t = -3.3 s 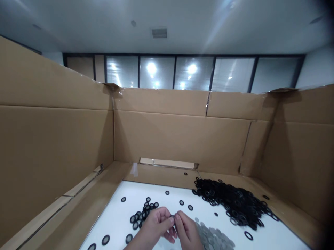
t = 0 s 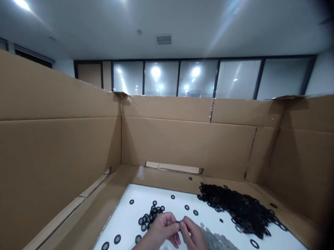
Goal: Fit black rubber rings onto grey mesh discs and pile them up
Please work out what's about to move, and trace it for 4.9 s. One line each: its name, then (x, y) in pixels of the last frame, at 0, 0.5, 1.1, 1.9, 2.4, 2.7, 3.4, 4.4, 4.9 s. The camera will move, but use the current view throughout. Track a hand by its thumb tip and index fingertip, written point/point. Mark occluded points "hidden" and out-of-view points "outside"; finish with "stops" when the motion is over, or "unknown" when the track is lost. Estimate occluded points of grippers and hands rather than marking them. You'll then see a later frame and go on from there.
black rubber ring with mesh disc: (178, 224) (177, 221) (178, 223) (178, 224) (176, 224) (176, 223) (159, 211) hidden hidden
black rubber ring: hidden hidden hidden hidden hidden hidden hidden (194, 223) (179, 225)
left hand: (181, 223)/(175, 228) (180, 220)/(175, 223) (180, 223)/(175, 227) (178, 223)/(175, 226) (179, 224)/(174, 226) (178, 223)/(174, 226) (160, 213)/(160, 213) (179, 228)/(180, 222) (180, 225)/(183, 234)

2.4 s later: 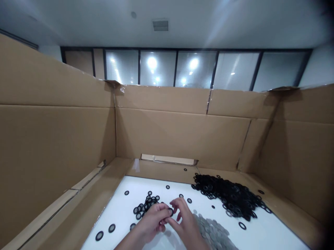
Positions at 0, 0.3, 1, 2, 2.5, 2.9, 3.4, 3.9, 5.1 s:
black rubber ring with mesh disc: (170, 212) (170, 211) (154, 201) hidden hidden hidden hidden hidden hidden
black rubber ring: hidden hidden hidden (188, 210) (173, 212) stops
grey mesh disc: hidden hidden hidden hidden hidden hidden hidden (191, 224) (177, 211)
left hand: (173, 211)/(169, 214) (173, 211)/(169, 214) (155, 202)/(155, 202) (173, 215)/(175, 210) (174, 212)/(177, 221) (173, 214)/(177, 220) (172, 213)/(175, 213) (173, 213)/(175, 211) (176, 209)/(176, 215)
right hand: (171, 217)/(170, 209) (171, 217)/(171, 210) (213, 190)/(212, 188) (192, 206)/(191, 208) (196, 232)/(189, 224) (197, 233)/(191, 229) (197, 229)/(192, 229) (196, 228)/(191, 226) (177, 210)/(177, 209)

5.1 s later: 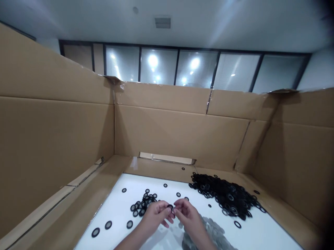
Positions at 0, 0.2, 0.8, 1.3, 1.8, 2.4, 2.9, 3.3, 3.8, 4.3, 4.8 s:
black rubber ring: (170, 208) (171, 209) (174, 210) (174, 210) (174, 209) (175, 212) (174, 214) (172, 212) (173, 211) (172, 213) (174, 215)
left hand: (173, 207)/(172, 212) (173, 207)/(173, 213) (175, 212)/(173, 211) (174, 210)/(171, 213) (174, 210)/(169, 213) (176, 214)/(169, 218) (176, 216)/(172, 215) (174, 212)/(169, 215) (176, 210)/(171, 215) (175, 214)/(171, 217) (177, 220)/(172, 222)
right hand: (174, 208)/(174, 207) (174, 208)/(175, 211) (175, 207)/(177, 210) (174, 207)/(177, 212) (173, 207)/(177, 215) (174, 210)/(179, 218) (173, 211)/(178, 221) (173, 209)/(174, 218) (175, 206)/(177, 217) (174, 207)/(177, 219) (173, 211)/(177, 227)

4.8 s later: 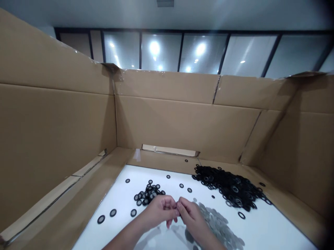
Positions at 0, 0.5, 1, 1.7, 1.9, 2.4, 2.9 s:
right hand: (176, 202)/(180, 217) (179, 199)/(182, 214) (179, 198)/(183, 216) (180, 201)/(180, 216) (177, 203)/(182, 218) (183, 203)/(185, 218) (183, 205)/(184, 218)

